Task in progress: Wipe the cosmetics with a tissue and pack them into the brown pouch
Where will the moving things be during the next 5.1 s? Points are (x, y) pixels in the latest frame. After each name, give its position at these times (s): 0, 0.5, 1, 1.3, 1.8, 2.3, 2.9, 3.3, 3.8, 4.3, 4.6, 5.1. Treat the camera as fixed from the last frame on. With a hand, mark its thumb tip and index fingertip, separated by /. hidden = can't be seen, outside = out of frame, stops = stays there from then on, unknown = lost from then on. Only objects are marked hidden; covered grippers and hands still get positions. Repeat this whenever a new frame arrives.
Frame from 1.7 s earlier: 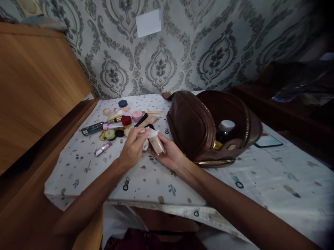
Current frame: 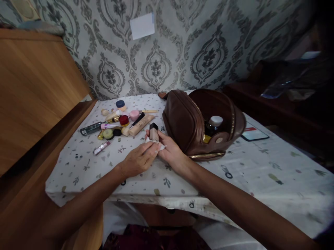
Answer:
foundation bottle with black cap: (154, 134) (155, 133) (139, 149) (146, 143) (149, 142) (152, 142) (191, 131) (226, 121) (214, 125) (215, 129) (215, 130) (220, 133)
white tissue: (156, 144) (158, 153) (130, 141) (136, 140) (141, 148) (143, 154) (199, 199) hidden hidden hidden hidden hidden
left hand: (153, 155)/(161, 147) (153, 159)/(162, 155) (133, 136)/(137, 129) (133, 138)/(136, 129) (143, 148)/(148, 141) (145, 150)/(149, 148) (217, 175)/(222, 144) (213, 180)/(222, 147) (210, 179)/(225, 146) (208, 178)/(221, 148) (207, 177)/(223, 147) (205, 176)/(222, 147)
right hand: (154, 130)/(151, 129) (155, 125)/(147, 129) (139, 140)/(137, 144) (140, 142)/(141, 136) (142, 146)/(147, 141) (153, 148)/(151, 144) unknown

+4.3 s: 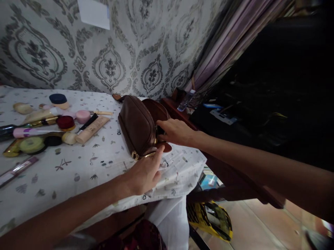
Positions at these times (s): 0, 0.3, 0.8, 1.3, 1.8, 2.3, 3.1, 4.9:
brown leather pouch: (144, 128) (144, 128) (144, 128) (144, 128) (144, 128) (144, 128) (144, 128) (157, 125)
right hand: (160, 135)/(158, 129) (162, 138)/(159, 128) (165, 134)/(162, 134) (165, 130)/(164, 122) (165, 128)/(169, 128) (165, 129)/(163, 119) (165, 130)/(167, 126) unknown

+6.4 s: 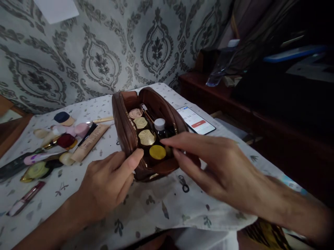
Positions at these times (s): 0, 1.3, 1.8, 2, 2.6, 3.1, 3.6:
brown leather pouch: (150, 133) (140, 138) (150, 132) (153, 131) stops
left hand: (128, 165)/(143, 151) (125, 171)/(140, 152) (94, 178)/(100, 153) (49, 171)/(54, 152) (14, 165)/(16, 160) (22, 162)/(18, 158) (3, 157)/(8, 158)

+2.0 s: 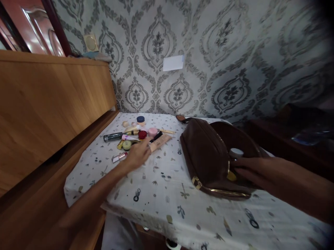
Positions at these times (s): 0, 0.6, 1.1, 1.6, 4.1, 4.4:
white tissue: hidden hidden hidden hidden (244, 200) (184, 168)
brown leather pouch: (221, 158) (221, 158) (221, 158) (221, 158) (228, 159) (227, 158)
left hand: (148, 148)/(152, 139) (121, 136)/(119, 133) (122, 136)/(119, 132) (117, 129)/(115, 130) (228, 197)/(253, 181) (183, 156)/(183, 149)

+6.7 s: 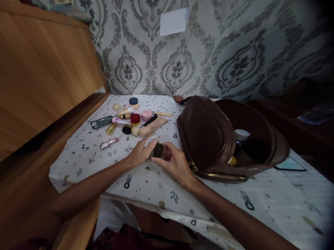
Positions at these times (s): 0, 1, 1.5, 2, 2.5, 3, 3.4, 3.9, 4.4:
white tissue: (150, 142) (148, 145) (149, 142) (149, 142) (158, 151) (150, 144) (148, 144) (140, 139) (152, 142)
green jar with dark lid: (156, 150) (154, 148) (156, 150) (155, 150) (164, 150) (158, 148) (155, 149) (155, 148) (157, 146)
left hand: (157, 138)/(155, 145) (152, 129)/(154, 149) (155, 136)/(153, 149) (155, 136)/(154, 147) (166, 160)/(165, 141) (157, 142)/(160, 142) (155, 139)/(153, 148) (138, 124)/(144, 141) (152, 142)/(158, 136)
right hand: (151, 157)/(157, 150) (155, 155)/(157, 142) (155, 152)/(157, 150) (155, 154)/(157, 146) (164, 143)/(162, 153) (156, 155)/(159, 141) stops

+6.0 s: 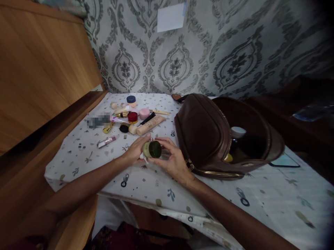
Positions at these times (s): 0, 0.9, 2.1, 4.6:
white tissue: (144, 154) (151, 148) hidden hidden
green jar with dark lid: (152, 150) (159, 152) (251, 121) hidden
left hand: (151, 137)/(151, 140) (159, 149)/(155, 149) (220, 150)/(238, 147) (211, 140)/(229, 131)
right hand: (147, 159)/(151, 143) (154, 155)/(155, 148) (250, 131)/(245, 117) (222, 152)/(219, 155)

